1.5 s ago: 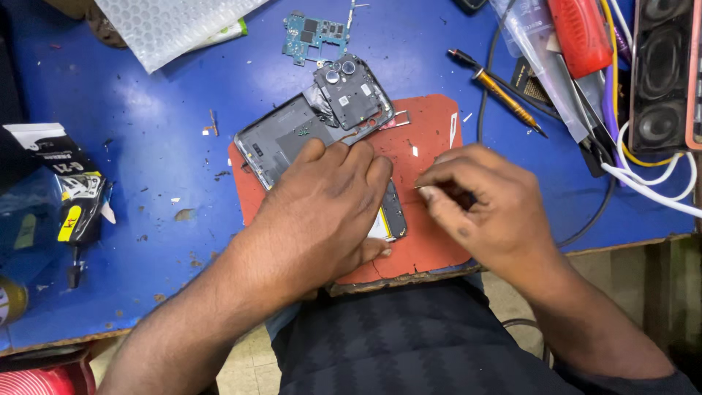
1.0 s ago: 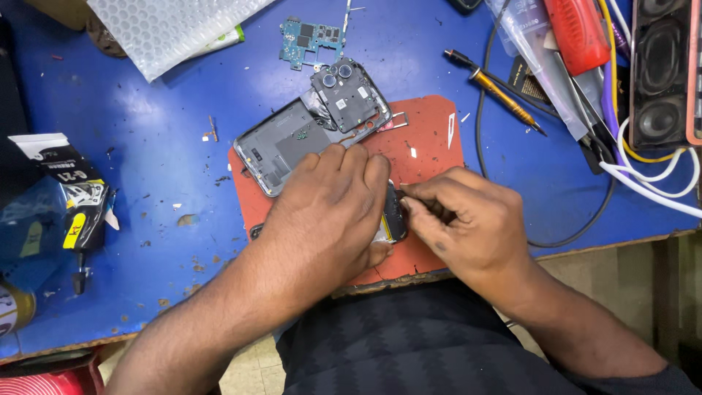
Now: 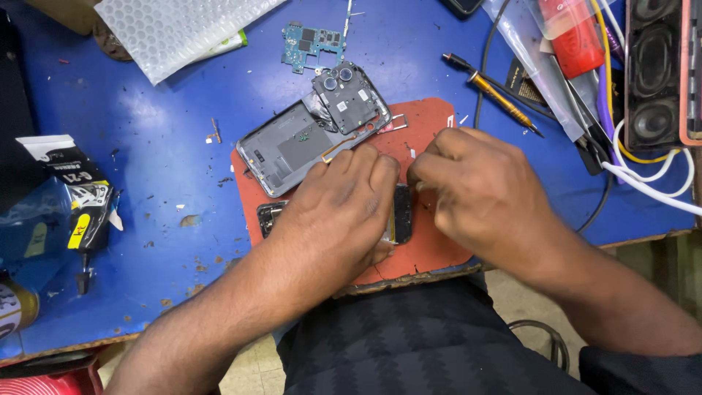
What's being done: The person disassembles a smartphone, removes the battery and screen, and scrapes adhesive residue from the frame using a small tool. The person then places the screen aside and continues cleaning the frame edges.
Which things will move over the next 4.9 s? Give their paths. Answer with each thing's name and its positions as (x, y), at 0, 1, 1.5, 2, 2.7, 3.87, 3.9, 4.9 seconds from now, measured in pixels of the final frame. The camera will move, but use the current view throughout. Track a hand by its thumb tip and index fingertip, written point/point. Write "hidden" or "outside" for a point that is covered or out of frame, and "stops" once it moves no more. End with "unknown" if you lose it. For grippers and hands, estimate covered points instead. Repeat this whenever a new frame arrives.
opened smartphone body with screen: (335, 217) (338, 215) (338, 216) (339, 216) (340, 214) (341, 220) (341, 220) (353, 223)
small black phone speaker module: (403, 214) (408, 209) (409, 213) (413, 214) (411, 216) (431, 147) (430, 146) (394, 202)
left hand: (379, 248)/(386, 180) (383, 248)/(396, 181) (382, 249)/(392, 184) (387, 227)/(395, 191) (384, 245)/(405, 188) (379, 257)/(401, 196) (377, 256)/(398, 200) (309, 294)/(232, 197)
right hand: (444, 186)/(423, 180) (452, 173)/(423, 164) (448, 191)/(426, 182) (438, 186)/(429, 179) (433, 171)/(423, 165) (442, 145)/(438, 137) (441, 149)/(436, 141) (387, 268)/(424, 176)

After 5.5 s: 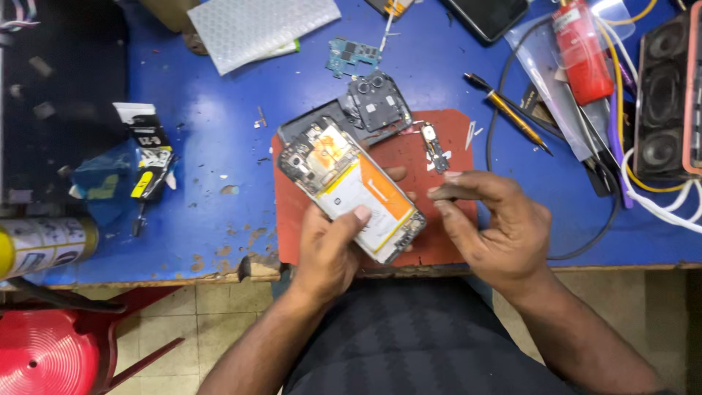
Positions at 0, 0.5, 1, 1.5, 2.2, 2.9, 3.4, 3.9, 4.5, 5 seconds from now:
opened smartphone body with screen: (351, 189) (356, 189) (376, 201) (374, 204) (350, 186) (378, 183) (358, 184) (354, 188) (350, 182) (364, 193)
phone battery with orange pull tab: (365, 204) (371, 204) (386, 221) (385, 219) (369, 201) (393, 200) (378, 199) (374, 202) (369, 195) (380, 207)
left hand: (367, 209)/(385, 168) (372, 211)/(392, 180) (387, 226)/(398, 204) (384, 224)/(396, 197) (369, 217)/(382, 192) (394, 207)/(408, 177) (384, 219)/(396, 194) (377, 221)/(387, 201) (376, 219)/(388, 201) (380, 226)/(394, 198)
right hand: (442, 203)/(457, 174) (422, 205)/(429, 194) (400, 185)/(398, 168) (418, 183)/(417, 163) (400, 191)/(411, 172) (432, 177)/(437, 177) (395, 189)/(408, 159) (401, 195)/(403, 147) (402, 193)/(406, 155) (414, 191)/(417, 152)

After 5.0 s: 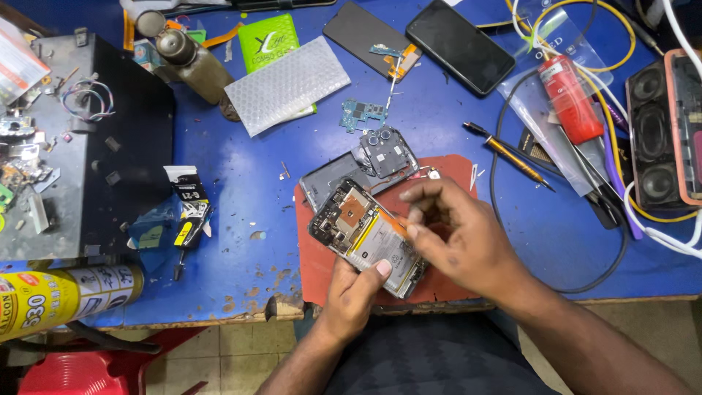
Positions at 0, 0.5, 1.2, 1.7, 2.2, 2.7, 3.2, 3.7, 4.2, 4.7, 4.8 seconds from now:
opened smartphone body with screen: (367, 236) (371, 234) (371, 240) (356, 239) (356, 234) (362, 236) (358, 241) (358, 247) (359, 247) stops
phone battery with orange pull tab: (383, 248) (381, 254) (378, 260) (368, 255) (369, 251) (375, 252) (369, 258) (368, 266) stops
left hand: (383, 265)/(395, 240) (349, 242)/(382, 219) (336, 236)/(394, 236) (318, 236)/(382, 221) (324, 243)/(339, 195) (330, 245)/(359, 201) (318, 245)/(366, 208) (315, 248)/(366, 202) (313, 247)/(374, 205) (320, 234)/(382, 203) (320, 241)/(383, 202)
right hand: (409, 232)/(408, 199) (394, 233)/(415, 226) (394, 234)/(417, 233) (399, 235)/(412, 235) (391, 251)/(415, 246) (392, 245)/(413, 235) (385, 251)/(402, 245) (386, 262)/(403, 261) (387, 261)/(401, 259) (391, 252)/(405, 249) (390, 255)/(403, 251)

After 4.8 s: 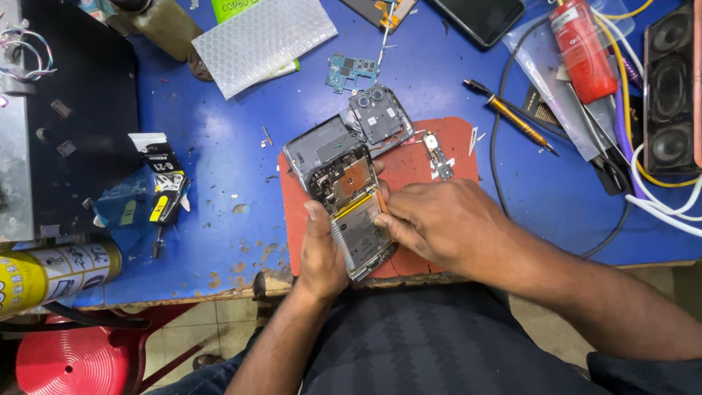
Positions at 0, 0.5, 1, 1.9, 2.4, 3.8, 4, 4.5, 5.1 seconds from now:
opened smartphone body with screen: (352, 211) (351, 213) (351, 216) (350, 217) (352, 238) (324, 201) (316, 200) (298, 212) (317, 192)
phone battery with orange pull tab: (363, 232) (359, 235) (360, 239) (358, 243) (365, 242) (361, 237) (355, 240) (412, 194) (459, 147)
left hand: (303, 210)/(374, 164) (297, 205)/(378, 171) (300, 201)/(381, 176) (296, 215)/(379, 179) (345, 299)/(368, 190) (296, 246)/(344, 159) (284, 249)/(331, 156) (258, 266)/(285, 158) (323, 198)/(308, 146)
right hand: (382, 223)/(396, 218) (383, 232)/(396, 228) (387, 237)/(404, 237) (393, 244)/(406, 241) (395, 235)/(394, 211) (360, 242)/(356, 228) (354, 246)/(354, 229) (402, 195)/(423, 185) (466, 141)/(460, 99)

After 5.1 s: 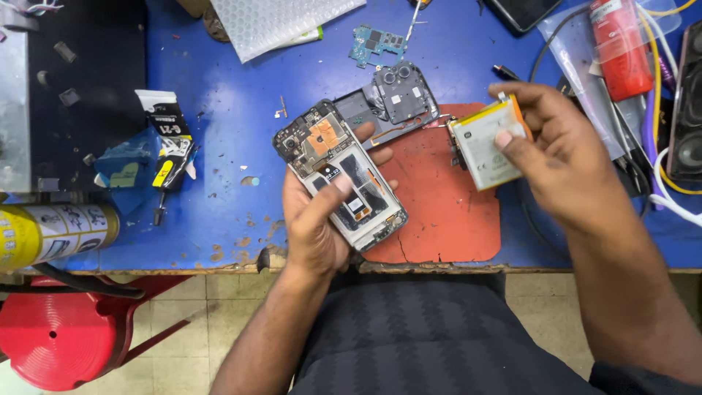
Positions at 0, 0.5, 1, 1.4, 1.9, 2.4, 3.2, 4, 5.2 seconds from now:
opened smartphone body with screen: (339, 176) (356, 176) (361, 184) (380, 190) (381, 192) (381, 196) (370, 184) (336, 167) (346, 178)
phone battery with orange pull tab: (491, 143) (476, 46) (452, 50) (458, 52) stops
left hand: (346, 182)/(333, 126) (351, 218)/(339, 110) (362, 208)/(370, 128) (376, 220)/(379, 148) (377, 224)/(385, 147) (373, 226)/(386, 150) (328, 154)/(375, 136) (275, 133)/(359, 120) (287, 140)/(357, 123)
right hand: (496, 137)/(494, 92) (491, 42)/outside (452, 61)/(452, 46) (389, 185)/(378, 167) (395, 188)/(391, 170) (389, 209)/(387, 186) (381, 196)/(377, 179) (380, 270)/(376, 261) (387, 237)/(398, 216)

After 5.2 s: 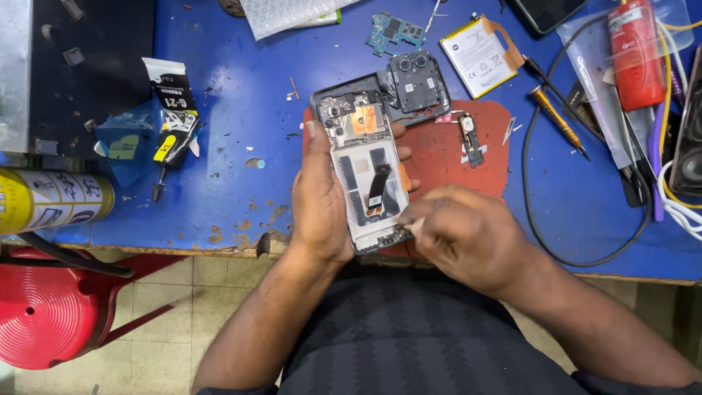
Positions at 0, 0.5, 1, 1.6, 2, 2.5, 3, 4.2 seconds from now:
opened smartphone body with screen: (365, 171) (364, 166) (361, 167) (395, 146) (436, 138) (444, 130) (460, 146) (447, 160)
left hand: (307, 127)/(380, 114) (297, 128)/(377, 106) (297, 123)/(378, 104) (291, 83)/(394, 28) (378, 138)/(463, 68) (390, 152)/(474, 75) (414, 176)/(486, 87) (426, 204)/(470, 84)
right hand: (406, 235)/(424, 214) (411, 222)/(424, 200) (413, 235)/(426, 201) (446, 196)/(431, 154) (456, 190)/(472, 157) (433, 189)/(430, 154) (435, 192)/(447, 167) (480, 181)/(503, 142)

